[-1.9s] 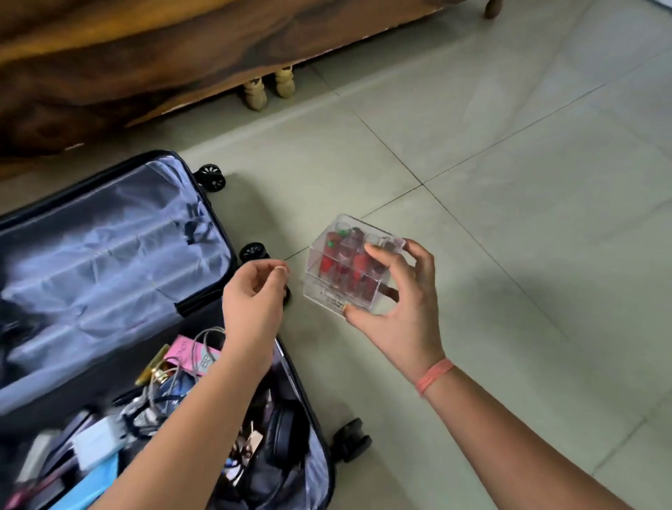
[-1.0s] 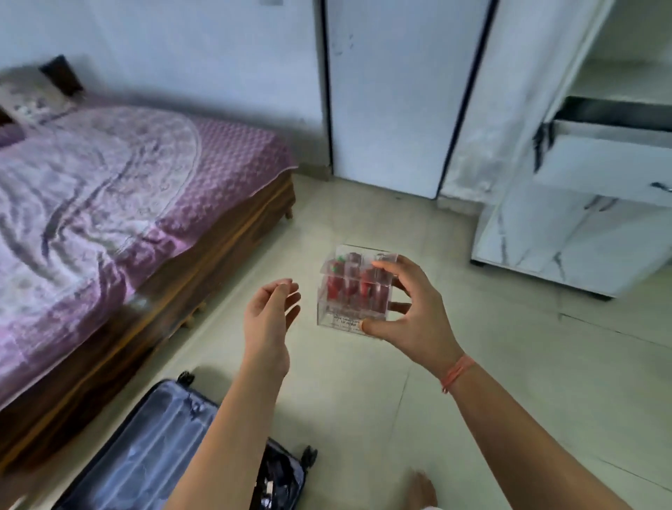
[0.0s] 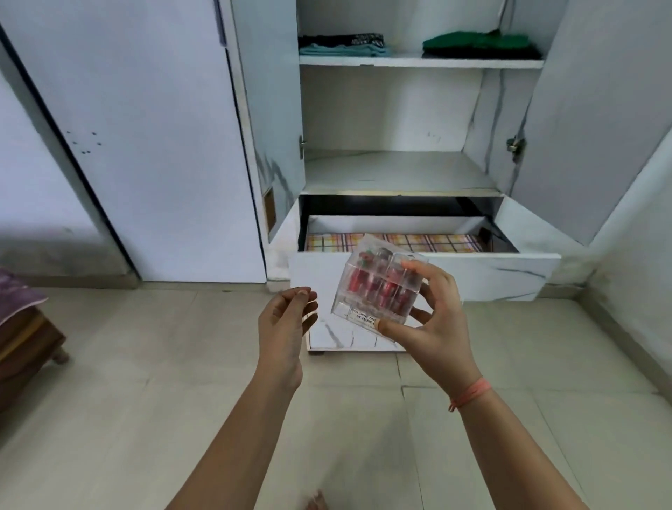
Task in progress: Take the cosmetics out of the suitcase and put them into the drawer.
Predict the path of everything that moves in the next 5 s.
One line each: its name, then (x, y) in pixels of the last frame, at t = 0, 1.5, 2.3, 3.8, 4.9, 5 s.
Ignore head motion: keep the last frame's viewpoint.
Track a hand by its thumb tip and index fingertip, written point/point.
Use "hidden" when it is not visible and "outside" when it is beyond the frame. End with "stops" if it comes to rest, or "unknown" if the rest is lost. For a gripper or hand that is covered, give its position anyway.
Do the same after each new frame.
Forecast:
clear plastic lipstick box: (379, 286) (338, 214) (330, 207) hidden hidden hidden
left hand: (304, 294)/(312, 293) (327, 219)/(322, 212) (326, 212)/(323, 208) outside unknown
right hand: (377, 324)/(400, 267) (343, 229)/(350, 215) (336, 220)/(344, 210) outside unknown

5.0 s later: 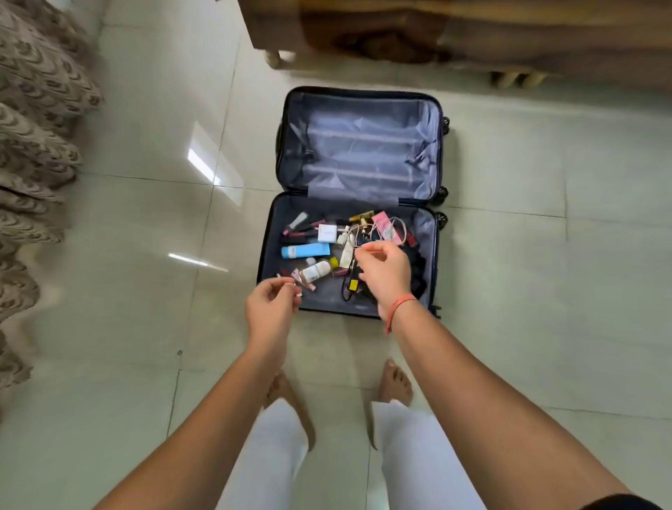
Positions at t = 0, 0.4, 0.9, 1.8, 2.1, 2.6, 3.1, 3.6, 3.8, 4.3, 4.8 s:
blue perfume bottle with gold cap: hidden (362, 250) (362, 250) (362, 250) (362, 250) (357, 241) (363, 247) (356, 236) (347, 233) (351, 243) (352, 238)
left hand: (288, 288)/(295, 280) (320, 267)/(324, 265) (300, 264)/(303, 263) (333, 251)/(336, 251) (336, 241)/(340, 241) (341, 229)/(343, 229) (339, 227)/(341, 231) (339, 231)/(341, 234) (349, 243)/(349, 230) (358, 246)/(356, 231) (358, 233)/(359, 228)
right hand: (356, 251)/(356, 250) (341, 262)/(337, 260) (327, 260)/(321, 259) (353, 255)/(351, 254) (370, 228)/(368, 225) (366, 234)/(364, 233) (361, 234)/(365, 225) (350, 234)/(361, 211) (337, 226)/(351, 214) (385, 223)/(380, 230) (377, 235)/(381, 231)

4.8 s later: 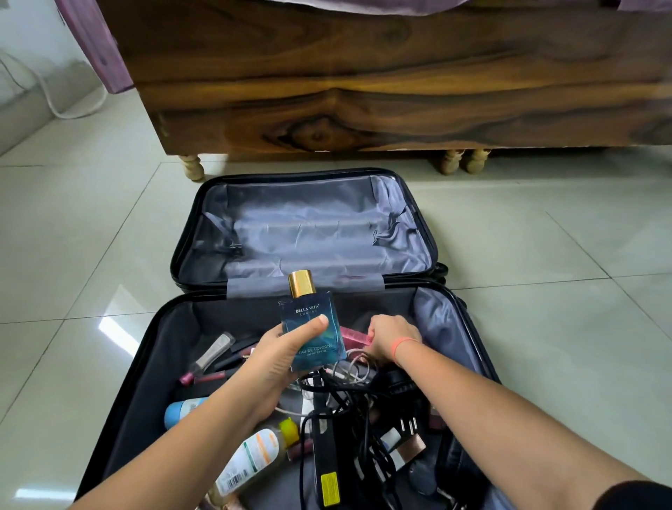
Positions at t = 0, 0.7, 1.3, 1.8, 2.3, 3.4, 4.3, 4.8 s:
blue perfume bottle with gold cap: (311, 326) outside outside outside outside outside outside (56, 493)
pink Pond's BB cream box: (356, 340) (200, 373) (88, 476) (106, 482) (89, 494) (81, 504) (123, 491) (132, 434)
light blue cream tube: (186, 412) (186, 412) (195, 414) (219, 418) (161, 462) (118, 505) (145, 506) (155, 454)
clear bottle with yellow cap: (252, 457) (252, 457) (252, 457) (252, 457) (252, 457) (302, 507) (267, 499) (267, 499)
black power adapter with cable: (327, 457) (327, 457) (327, 457) (327, 457) (327, 457) (327, 457) (316, 467) (311, 462)
left hand: (326, 323)/(327, 322) (200, 395)/(229, 370) (107, 466)/(129, 448) outside/(154, 445) outside/(142, 436) (97, 471)/(119, 450) (143, 453)/(164, 437) (156, 409)/(156, 385)
right hand: (364, 345)/(370, 336) (245, 344)/(221, 349) (220, 398)/(222, 387) (238, 404)/(208, 396) (154, 385)/(167, 395) (312, 487)/outside (298, 411)/(281, 412) (270, 386)/(258, 388)

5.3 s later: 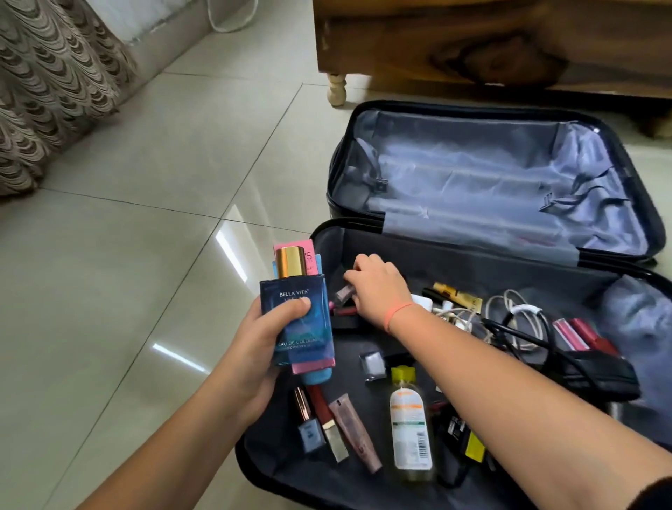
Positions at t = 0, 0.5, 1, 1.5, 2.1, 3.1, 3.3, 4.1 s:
blue perfume bottle with gold cap: (297, 313) (306, 324) (356, 332) (444, 361) (462, 391) (380, 381) (362, 392) (373, 327)
pink Pond's BB cream box: (306, 309) (320, 322) (374, 335) (466, 378) (485, 409) (397, 392) (381, 401) (388, 336)
light blue cream tube: (318, 326) (333, 341) (390, 357) (485, 398) (506, 437) (412, 416) (395, 425) (395, 378)
small clear bottle with pink cap: (343, 295) (348, 327) (476, 328) outside (559, 354) (562, 449) (507, 453) (469, 289)
black headphones: (588, 384) (588, 384) (588, 384) (588, 384) (623, 458) (640, 417) (587, 384) (579, 419)
black power adapter with cable: (467, 433) (467, 433) (467, 433) (467, 433) (467, 433) (472, 438) (450, 419) (460, 430)
left hand: (318, 309)/(314, 288) (320, 316)/(323, 295) (368, 319)/(382, 314) (466, 348)/(467, 334) (494, 385)/(481, 358) (397, 362)/(407, 353) (380, 372)/(386, 361) (390, 309)/(400, 308)
right hand: (355, 288)/(348, 277) (356, 311)/(346, 301) (444, 293)/(434, 315) (589, 336)/(627, 348) (535, 375)/(512, 329) (540, 423)/(534, 409) (503, 429)/(499, 416) (459, 298)/(465, 311)

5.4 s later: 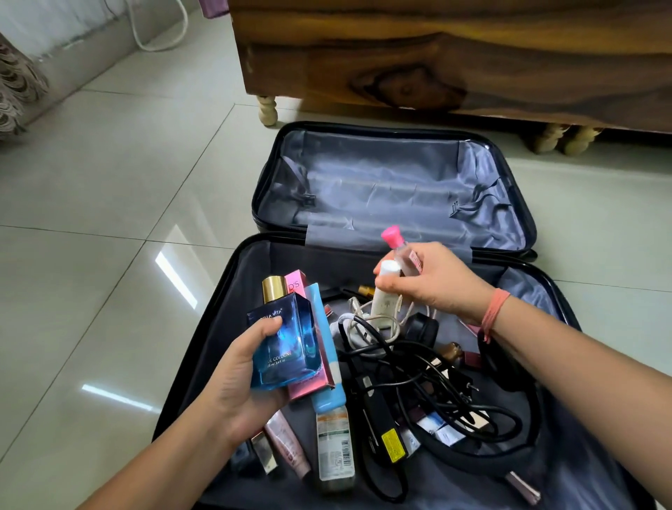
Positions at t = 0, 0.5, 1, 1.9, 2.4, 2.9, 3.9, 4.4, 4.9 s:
blue perfume bottle with gold cap: (282, 338) (247, 327) (246, 206) hidden hidden hidden hidden hidden hidden
pink Pond's BB cream box: (308, 339) (277, 327) (293, 278) hidden hidden hidden hidden hidden hidden
light blue cream tube: (324, 348) (297, 339) (319, 303) hidden hidden hidden hidden hidden hidden
small clear bottle with pink cap: (402, 252) (327, 272) (350, 236) hidden hidden hidden hidden hidden hidden
white cream tube: (385, 298) (329, 339) (366, 316) hidden hidden hidden hidden hidden hidden
left hand: (294, 326)/(311, 321) (253, 323)/(281, 308) (278, 255)/(299, 263) unknown
right hand: (374, 284)/(382, 281) (303, 324)/(303, 304) (288, 249)/(308, 268) unknown

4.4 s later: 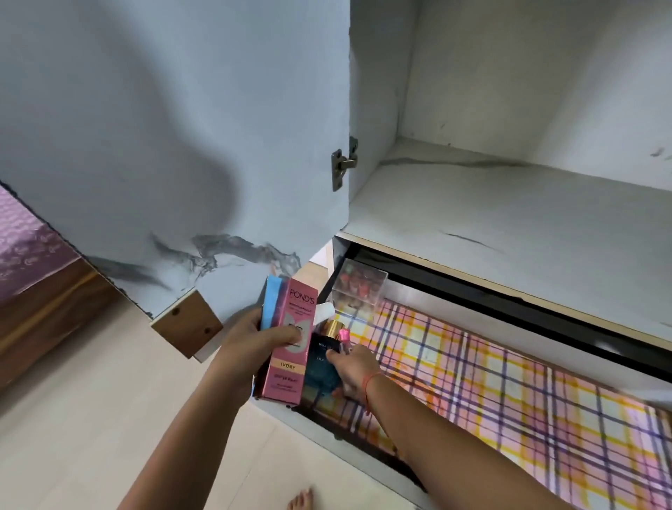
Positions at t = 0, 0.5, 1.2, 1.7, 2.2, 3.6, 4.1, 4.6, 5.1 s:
blue perfume bottle with gold cap: (323, 362) (317, 366) (338, 359) stops
pink Pond's BB cream box: (290, 342) (287, 345) (311, 347) (314, 347) (316, 351) (324, 347) (394, 334) (378, 347) (369, 383)
light blue cream tube: (271, 307) (269, 311) (290, 316) (289, 319) (291, 322) (299, 354) (312, 354) (329, 372) (313, 365)
small clear bottle with pink cap: (344, 343) (336, 347) (347, 368) (358, 371) (374, 376) hidden (350, 374) stops
white cream tube: (323, 312) (321, 317) (344, 319) (345, 318) (346, 318) (352, 320) (345, 320) (350, 320) (329, 316)
left hand: (300, 334)/(295, 316) (297, 336)/(292, 321) (320, 338)/(319, 323) (322, 338)/(317, 324) (323, 338)/(317, 327) (332, 335)/(330, 328) (321, 324)/(320, 331) (339, 342)/(338, 334) (319, 338)/(314, 333)
right hand: (326, 351)/(336, 355) (325, 354)/(332, 357) (350, 359)/(370, 352) (367, 354)/(372, 339) (383, 376)/(383, 354) (331, 338)/(330, 344) (397, 335)/(395, 335) (384, 345)/(389, 325) (371, 388)/(395, 356)

